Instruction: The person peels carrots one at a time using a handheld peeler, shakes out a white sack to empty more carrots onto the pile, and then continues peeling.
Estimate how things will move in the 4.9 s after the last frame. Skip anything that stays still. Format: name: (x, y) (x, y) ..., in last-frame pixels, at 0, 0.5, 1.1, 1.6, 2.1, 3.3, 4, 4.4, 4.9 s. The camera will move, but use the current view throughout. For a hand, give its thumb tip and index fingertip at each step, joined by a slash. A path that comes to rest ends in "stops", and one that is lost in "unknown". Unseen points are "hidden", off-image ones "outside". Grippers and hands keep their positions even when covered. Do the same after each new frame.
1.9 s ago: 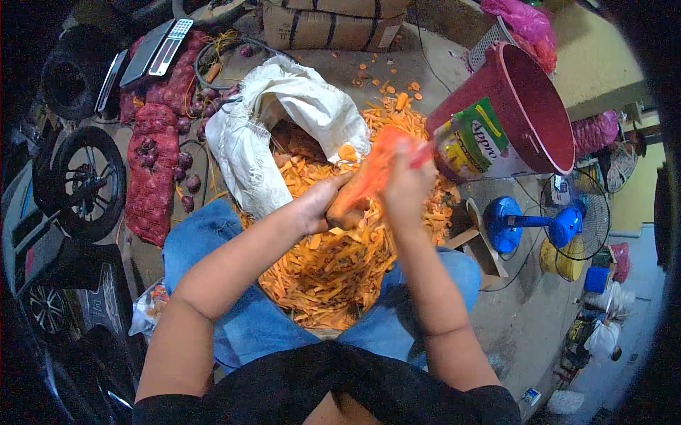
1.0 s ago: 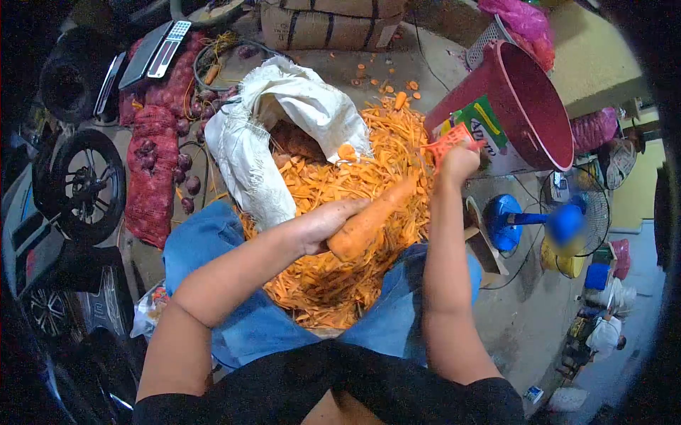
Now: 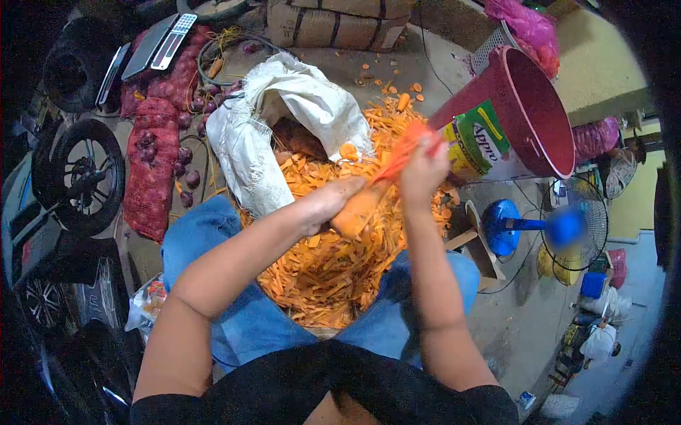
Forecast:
orange plastic peeler: (404, 152) (367, 172) (372, 168) (363, 173) (371, 165) (361, 178) (380, 159) (391, 154) (414, 148)
red-handled knife: (437, 141) (398, 157) (408, 153) (404, 153) (425, 151) (411, 162) (417, 146) (440, 143) (465, 143)
large carrot: (364, 206) (351, 208) (354, 206) (352, 207) (350, 203) (349, 213) (356, 202) (359, 188) (356, 189)
left hand: (363, 179)/(378, 191) (355, 171)/(372, 180) (357, 173)/(373, 185) (354, 166)/(372, 183) (352, 172)/(370, 183) (354, 168)/(372, 180) (362, 173)/(375, 182) (352, 166)/(370, 184) (347, 170)/(368, 190)
right hand: (425, 135)/(423, 141) (388, 146)/(390, 147) (398, 141)/(395, 147) (389, 147)/(386, 152) (400, 142)/(394, 149) (383, 153)/(382, 156) (407, 135)/(404, 143) (416, 134)/(412, 141) (437, 132)/(428, 137)

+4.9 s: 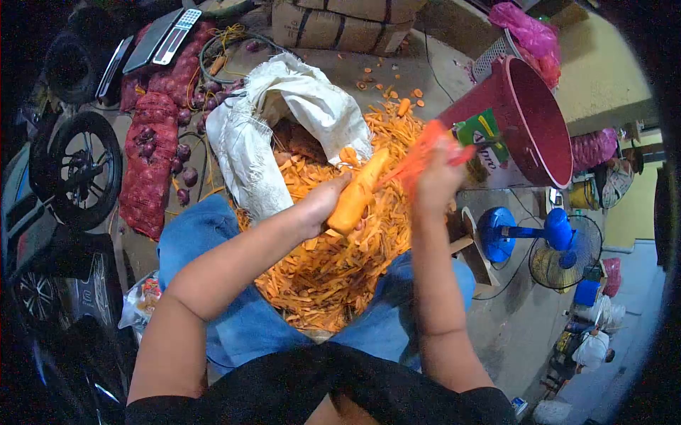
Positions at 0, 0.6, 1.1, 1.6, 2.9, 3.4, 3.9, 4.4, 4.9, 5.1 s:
orange plastic peeler: (417, 155) (405, 158) (440, 151) (436, 147) (359, 175) (426, 148) (450, 147) (420, 144) (430, 146) (355, 176)
red-handled knife: (468, 152) (456, 152) (487, 156) (473, 148) (409, 154) (475, 145) (490, 152) (460, 139) (477, 146) (402, 155)
large carrot: (358, 193) (360, 193) (362, 198) (369, 204) (349, 208) (354, 195) (366, 204) (365, 210) (349, 196) (343, 208)
left hand: (350, 174)/(370, 196) (354, 177)/(373, 192) (356, 179)/(373, 197) (363, 182)/(380, 202) (346, 169)/(366, 182) (351, 178)/(367, 190) (359, 185)/(374, 200) (360, 186)/(375, 201) (343, 178)/(361, 194) (341, 174)/(361, 188)
right hand: (440, 140)/(432, 145) (428, 142)/(420, 146) (460, 142)/(450, 145) (457, 140)/(449, 146) (387, 146)/(382, 158) (445, 137)/(435, 143) (467, 141)/(461, 143) (445, 128)/(439, 134) (447, 135)/(438, 138) (385, 146)/(380, 155)

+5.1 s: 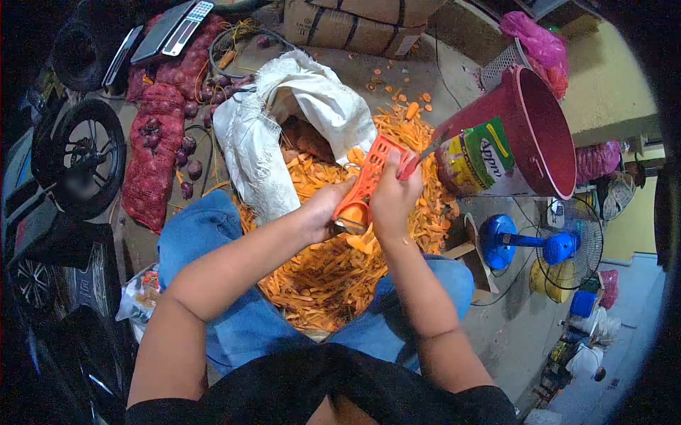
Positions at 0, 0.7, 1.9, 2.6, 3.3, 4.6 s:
orange plastic peeler: (369, 178) (404, 156) (408, 153) (466, 151) (425, 147) (393, 163)
red-handled knife: (416, 160) (452, 148) (453, 147) (506, 160) (464, 148) (433, 149)
large carrot: (354, 210) (363, 187) (364, 177) (376, 191) (369, 170) (373, 176)
left hand: (355, 176)/(373, 191) (368, 177)/(376, 182) (352, 162)/(369, 176) (367, 178)/(381, 182) (357, 163)/(373, 165) (363, 163)/(384, 166)
right hand: (401, 151)/(394, 159) (433, 136)/(424, 141) (429, 137)/(429, 137) (489, 149)/(487, 150) (444, 136)/(441, 133) (419, 140)/(417, 140)

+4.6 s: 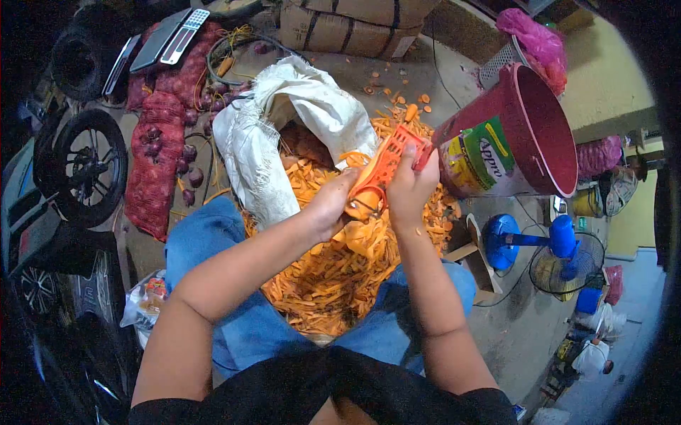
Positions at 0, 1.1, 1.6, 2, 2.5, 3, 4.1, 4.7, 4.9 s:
orange plastic peeler: (387, 168) (434, 162) (398, 161) (411, 158) (451, 149) (428, 145) (394, 193) (377, 202) (337, 227)
red-handled knife: (428, 152) (486, 161) (446, 152) (461, 152) (483, 156) (467, 143) (406, 154) (379, 151) (332, 189)
large carrot: (368, 181) (367, 180) (363, 170) (369, 174) (384, 204) (364, 176) (354, 148) (339, 155) (304, 111)
left hand: (358, 169)/(379, 170) (371, 222)/(371, 189) (354, 163)/(372, 172) (357, 160)/(377, 170) (373, 189)/(388, 200) (354, 163)/(369, 176) (345, 168)/(345, 139) (331, 174)/(332, 150) (328, 143)/(324, 115)
right hand: (413, 143)/(412, 144) (457, 150)/(453, 150) (423, 141)/(420, 140) (440, 139)/(428, 139) (472, 144)/(463, 146) (451, 131)/(445, 133) (398, 164)/(396, 161) (370, 176)/(363, 179) (327, 208)/(335, 216)

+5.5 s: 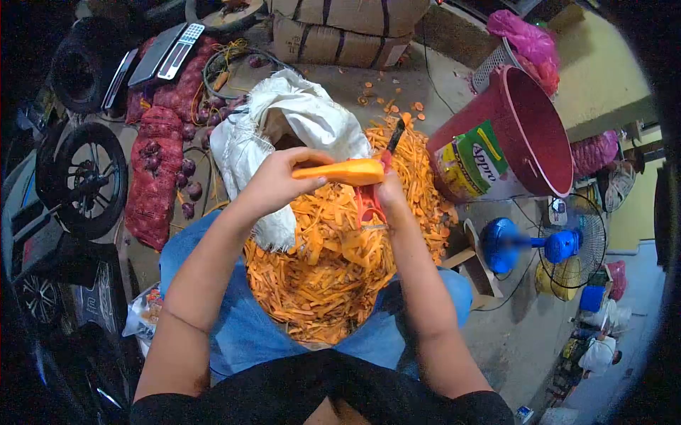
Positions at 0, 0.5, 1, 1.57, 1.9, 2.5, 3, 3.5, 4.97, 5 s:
orange plastic peeler: (368, 204) (360, 215) (361, 212) (351, 242) (408, 191) (527, 207) (506, 191) (466, 165) (446, 165) (446, 164)
red-handled knife: (388, 152) (375, 167) (365, 178) (411, 167) (435, 162) (559, 209) (544, 185) (503, 146) (485, 147) (486, 146)
large carrot: (343, 171) (344, 173) (343, 167) (359, 199) (348, 187) (560, 134) hidden hidden hidden hidden
left hand: (327, 182)/(331, 165) (340, 198)/(337, 167) (336, 185)/(333, 161) (359, 230)/(370, 198) (343, 206)/(343, 175) (537, 122)/(553, 110) (289, 180)/(287, 178) (262, 184)/(259, 180) (276, 164)/(278, 145) (273, 160)/(282, 142)
right hand: (375, 155)/(361, 161) (361, 186)/(353, 170) (364, 185)/(368, 184) (344, 205)/(342, 200) (414, 167)/(408, 167) (547, 192)/(539, 190) (525, 172)/(517, 169) (479, 141)/(473, 143) (463, 141)/(459, 147) (462, 142)/(458, 147)

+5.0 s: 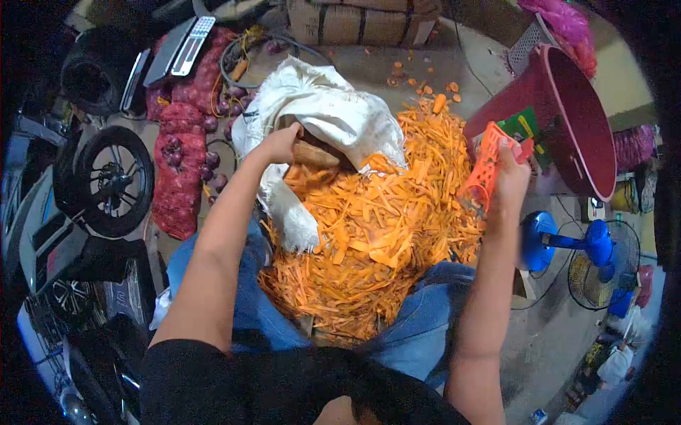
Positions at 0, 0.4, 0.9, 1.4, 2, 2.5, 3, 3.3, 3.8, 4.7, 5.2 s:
orange plastic peeler: (484, 166) (457, 177) (426, 203) (425, 166) (384, 196) (475, 156) (444, 165) (370, 198) (474, 158) (380, 194) (380, 199)
red-handled knife: (531, 146) (501, 152) (471, 160) (470, 148) (427, 170) (520, 158) (492, 151) (420, 169) (523, 160) (424, 171) (438, 179)
large carrot: (313, 155) (377, 94) (407, 199) (370, 182) (372, 225) (378, 220) (363, 198) (360, 226) (372, 214) (363, 233) (365, 228)
left hand: (291, 155)/(300, 135) (314, 145)/(305, 73) (387, 216)/(387, 175) (365, 185)/(380, 184) (371, 180)/(392, 187) (374, 199)/(391, 214) (354, 174)/(376, 187) (362, 178)/(386, 186) (367, 190)/(385, 203) (369, 184)/(391, 193) (368, 178)/(390, 189)
right hand: (503, 139)/(499, 145) (473, 150)/(468, 146) (447, 160)/(432, 153) (448, 144)/(443, 145) (408, 168)/(407, 167) (496, 147)/(485, 154) (468, 143)/(458, 147) (394, 164)/(396, 162) (495, 143)/(481, 141) (411, 163)/(409, 166) (414, 168)/(411, 172)

